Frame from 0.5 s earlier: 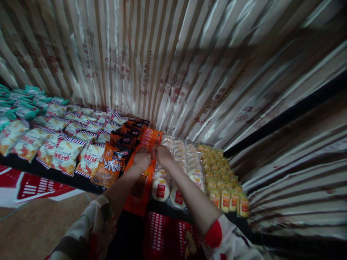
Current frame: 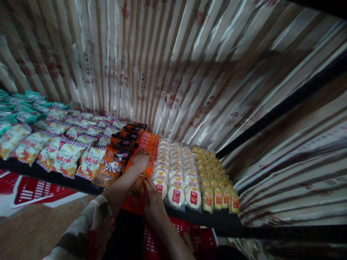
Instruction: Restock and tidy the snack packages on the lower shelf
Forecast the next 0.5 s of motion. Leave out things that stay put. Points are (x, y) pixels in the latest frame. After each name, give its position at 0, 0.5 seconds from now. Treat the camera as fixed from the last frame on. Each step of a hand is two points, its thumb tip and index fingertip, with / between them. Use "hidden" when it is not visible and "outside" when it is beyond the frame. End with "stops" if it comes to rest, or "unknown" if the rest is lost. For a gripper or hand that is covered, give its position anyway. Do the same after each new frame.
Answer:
orange spicy stick snack packet: (137, 188) (130, 185)
left hand: (146, 160)/(148, 159) (143, 174)/(146, 166)
right hand: (147, 193)/(144, 180) (146, 183)/(147, 174)

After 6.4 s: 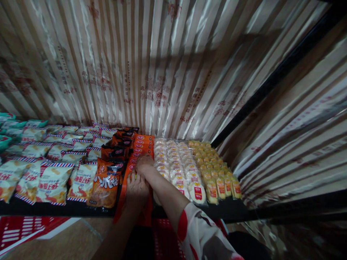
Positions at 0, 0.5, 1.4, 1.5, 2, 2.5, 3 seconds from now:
left hand: (144, 180)/(143, 174) (145, 179)/(145, 173) (146, 177)/(144, 170) (148, 177)/(146, 172) (170, 196)/(170, 182) (174, 207)/(174, 190) (178, 205)/(177, 189)
right hand: (137, 165)/(140, 159) (142, 161)/(140, 153) (199, 209)/(191, 200) (203, 211)/(195, 202) (203, 210)/(195, 201) (199, 210)/(192, 197) (189, 201)/(190, 187)

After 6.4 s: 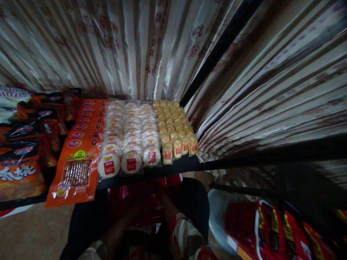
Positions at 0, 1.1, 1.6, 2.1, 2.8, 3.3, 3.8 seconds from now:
small yellow wrapped cake: hidden hidden hidden (142, 194) (139, 197) (140, 198) (143, 205)

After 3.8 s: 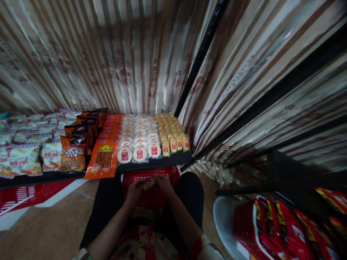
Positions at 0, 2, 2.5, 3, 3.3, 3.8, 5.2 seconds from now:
small yellow wrapped cake: (149, 184) (155, 180) (156, 181) (161, 174) (166, 168) (176, 162) (183, 147)
left hand: (144, 187)/(145, 183) (154, 181)/(152, 180) (155, 179)/(150, 178) (162, 172)/(162, 171) (166, 166)/(166, 163) (176, 160)/(175, 157) (180, 151)/(181, 145)

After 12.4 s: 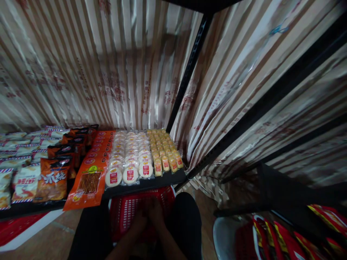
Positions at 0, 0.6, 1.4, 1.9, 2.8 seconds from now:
small yellow wrapped cake: (149, 207) (152, 202) (158, 198) (161, 189) (167, 178)
left hand: (151, 214)/(154, 215) (152, 208)/(155, 210) (158, 206)/(156, 206) (158, 199)/(159, 196) (161, 185)/(164, 180)
right hand: (150, 202)/(149, 197) (156, 200)/(155, 194) (163, 199)/(161, 193) (165, 196)/(163, 189) (167, 186)/(171, 175)

